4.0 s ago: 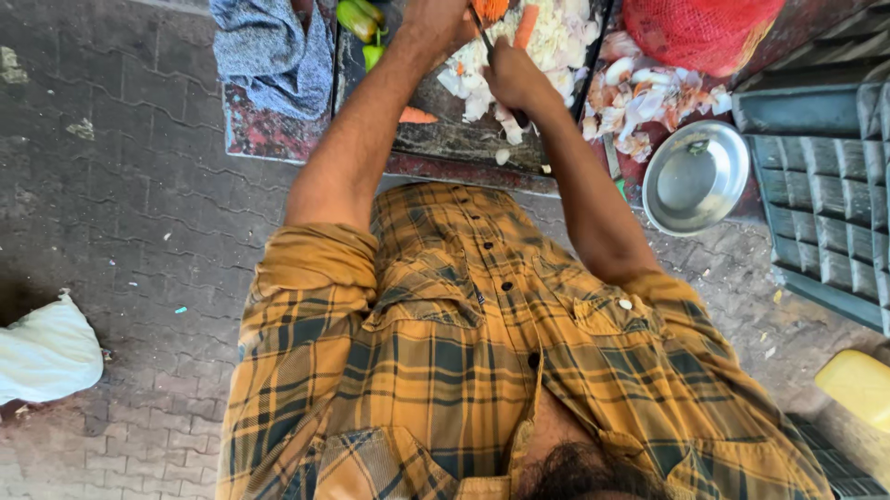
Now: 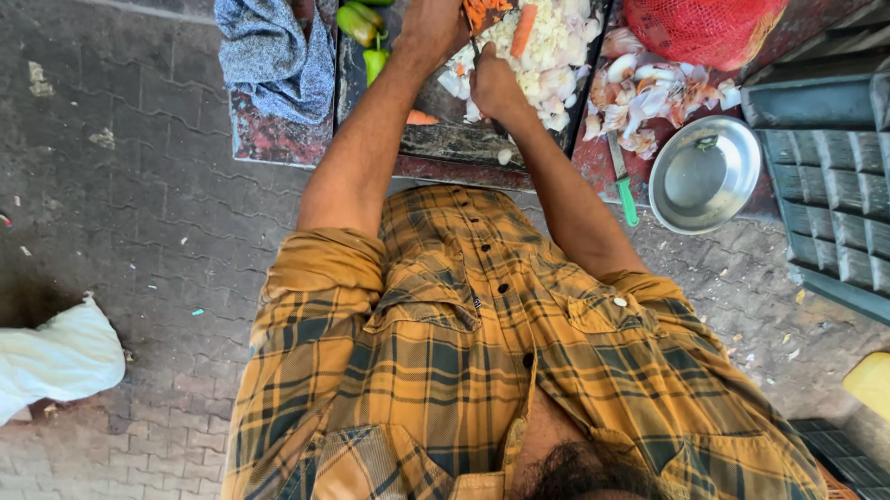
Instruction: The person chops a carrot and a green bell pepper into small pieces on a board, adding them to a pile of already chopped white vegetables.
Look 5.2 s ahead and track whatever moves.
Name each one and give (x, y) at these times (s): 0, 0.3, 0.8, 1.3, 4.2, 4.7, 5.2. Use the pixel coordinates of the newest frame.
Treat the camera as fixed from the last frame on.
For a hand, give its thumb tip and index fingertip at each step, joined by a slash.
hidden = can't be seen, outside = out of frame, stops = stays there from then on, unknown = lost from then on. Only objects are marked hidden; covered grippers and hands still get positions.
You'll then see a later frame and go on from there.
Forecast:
black-handled knife: (477, 50) (493, 59) (537, 70) (547, 94) hidden (484, 66) (488, 47)
small wooden cutting board: (456, 33) (426, 40) (463, 29) (445, 30) stops
carrot piece: (524, 29) (524, 29) (524, 29) (524, 29) hidden hidden (474, 27)
right hand: (471, 68)/(487, 56) (487, 68)/(503, 59) (523, 94)/(538, 94) (530, 126)/(543, 124) (473, 61)/(479, 60) (488, 87)/(500, 72) (479, 72)/(485, 65)

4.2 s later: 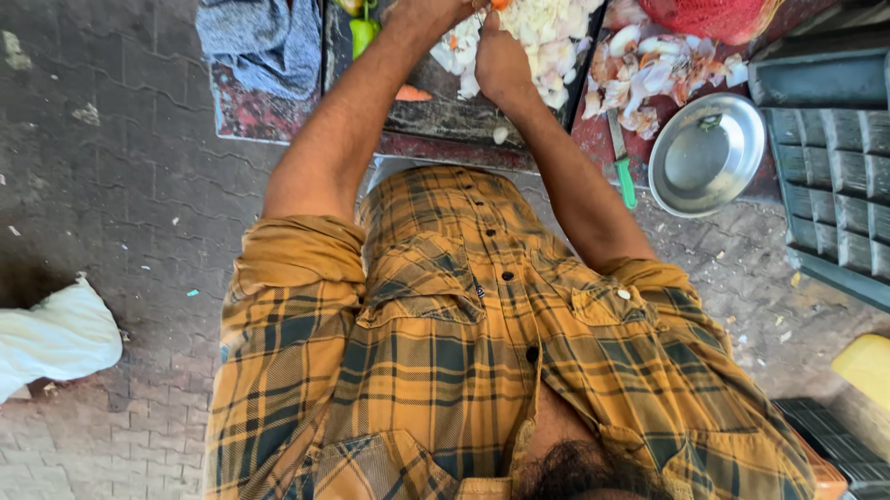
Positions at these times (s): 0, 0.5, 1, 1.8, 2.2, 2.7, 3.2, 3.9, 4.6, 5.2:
black-handled knife: hidden (495, 41) (499, 20) (493, 39) (488, 27) (490, 36) (479, 22) (484, 21) (488, 32) (490, 43)
right hand: (484, 35)/(489, 34) (498, 64)/(512, 48) (489, 47)/(496, 40) (489, 57)/(507, 40) (484, 49)/(502, 25) (495, 67)/(508, 49) (488, 37)/(491, 37) (486, 43)/(495, 30) (486, 55)/(501, 36) (498, 67)/(509, 41)

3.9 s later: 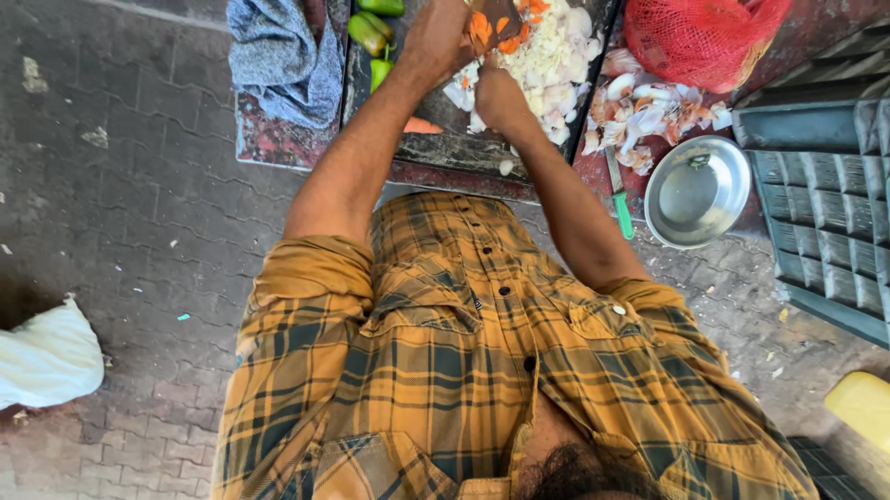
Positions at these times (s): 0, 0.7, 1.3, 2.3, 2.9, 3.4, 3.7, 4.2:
black-handled knife: (481, 58) (486, 68) (487, 78) (484, 63) stops
left hand: (489, 37)/(474, 10) (478, 48)/(464, 26) (474, 43)/(466, 21) (490, 44)/(475, 24) (472, 45)/(461, 37) (484, 42)/(476, 13) stops
right hand: (483, 78)/(491, 67) (483, 87)/(497, 72) (494, 99)/(504, 77) (490, 99)/(499, 87) stops

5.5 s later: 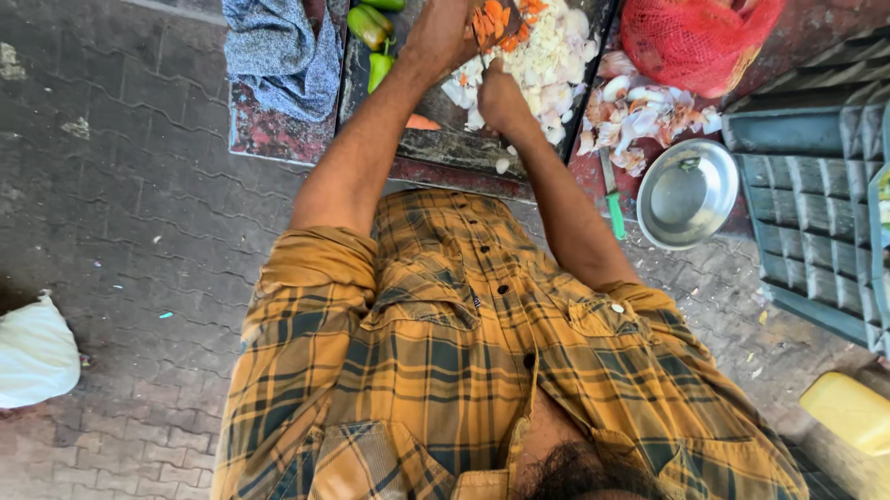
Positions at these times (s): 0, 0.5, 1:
left hand: (493, 34)/(478, 1) (466, 34)/(460, 19) (466, 27)/(465, 15)

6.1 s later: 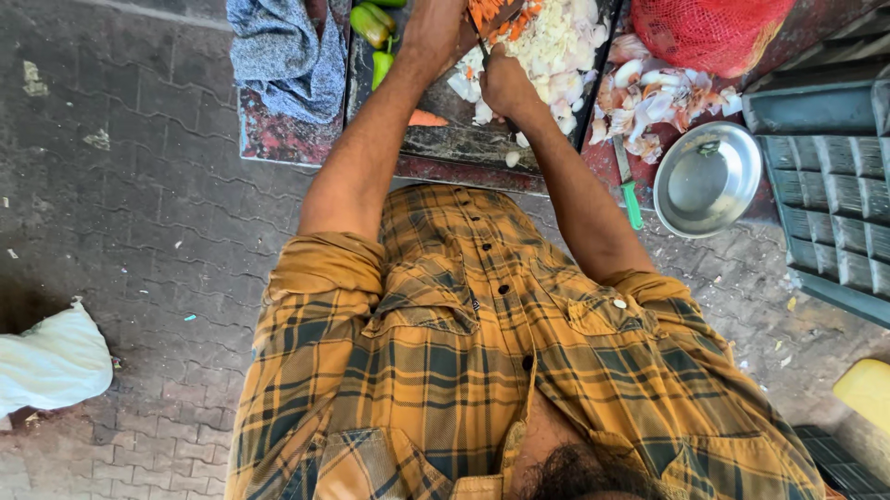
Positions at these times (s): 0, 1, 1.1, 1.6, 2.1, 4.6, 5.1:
black-handled knife: (484, 50) (543, 79) (551, 80) (522, 80) (556, 137) (488, 43) (489, 53)
small wooden cutting board: (470, 28) (482, 15) (483, 15) (488, 12) hidden (424, 42) (424, 42)
carrot piece: (491, 12) (515, 26) stops
left hand: (478, 22)/outside (462, 44)/(472, 6) (462, 51)/(473, 7) (462, 55)/(472, 10) (470, 1)/outside (461, 3)/(442, 5) unknown
right hand: (484, 66)/(497, 58) (532, 99)/(549, 97) (539, 98)/(554, 96) (512, 104)/(529, 101) (532, 170)/(544, 173) (479, 49)/(493, 51) (478, 66)/(494, 67)

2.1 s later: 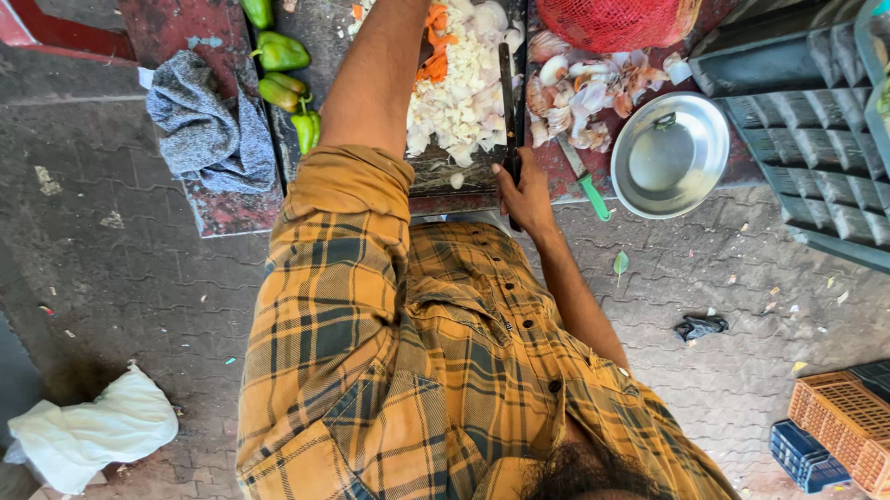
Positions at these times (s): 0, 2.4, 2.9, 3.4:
black-handled knife: (510, 132) (438, 62) (442, 72) (435, 73)
left hand: (417, 30)/outside (410, 34)/(394, 39) unknown
right hand: (494, 166)/(507, 167) (430, 69)/(444, 69) (433, 85)/(449, 83) (426, 84)/(438, 87)

